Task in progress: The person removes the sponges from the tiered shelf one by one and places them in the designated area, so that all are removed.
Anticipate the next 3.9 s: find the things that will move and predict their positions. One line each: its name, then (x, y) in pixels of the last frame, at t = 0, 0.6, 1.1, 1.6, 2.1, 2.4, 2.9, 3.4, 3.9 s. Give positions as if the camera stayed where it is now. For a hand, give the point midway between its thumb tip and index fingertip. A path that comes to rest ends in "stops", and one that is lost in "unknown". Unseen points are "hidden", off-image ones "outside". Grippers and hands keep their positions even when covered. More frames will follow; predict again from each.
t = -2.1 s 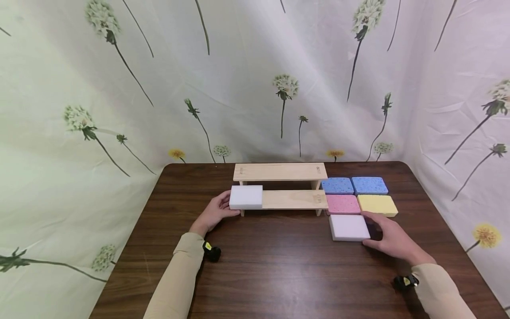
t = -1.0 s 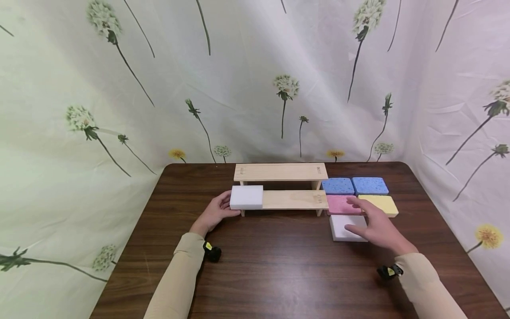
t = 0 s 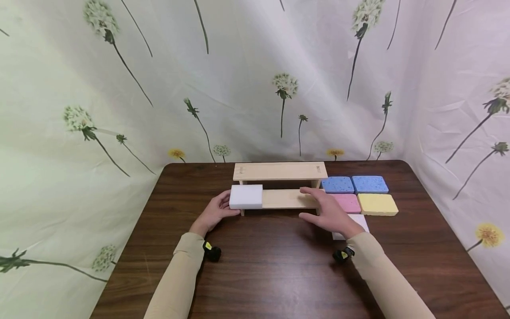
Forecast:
right hand: (289, 202) (269, 201) (260, 197) (253, 195) (250, 195) (249, 195) (248, 195) (251, 196) (254, 197)

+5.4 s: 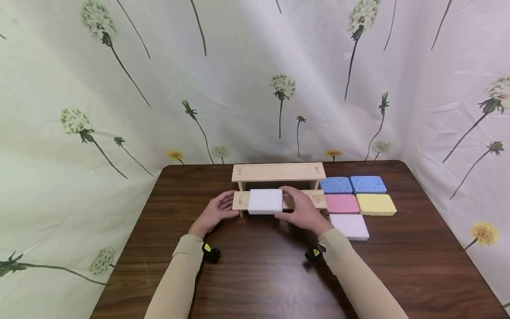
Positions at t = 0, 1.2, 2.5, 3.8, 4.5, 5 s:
white rectangular sponge: (265, 201) (278, 201) (309, 202) (342, 209) (354, 213) (364, 215)
right hand: (267, 201) (280, 203) (311, 204) (342, 212) (355, 215) (365, 217)

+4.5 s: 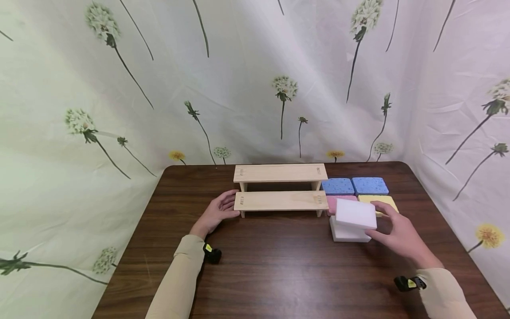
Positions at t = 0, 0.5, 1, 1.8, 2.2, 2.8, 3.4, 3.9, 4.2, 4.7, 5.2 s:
white rectangular sponge: (355, 214) (365, 216) (375, 216) (386, 221) (391, 224) (395, 230) (396, 233) (393, 233) (393, 233) (391, 230) (390, 230)
right hand: (357, 216) (367, 219) (375, 219) (386, 223) (391, 225) (396, 232) (398, 235) (396, 235) (395, 234) (392, 234) (389, 232)

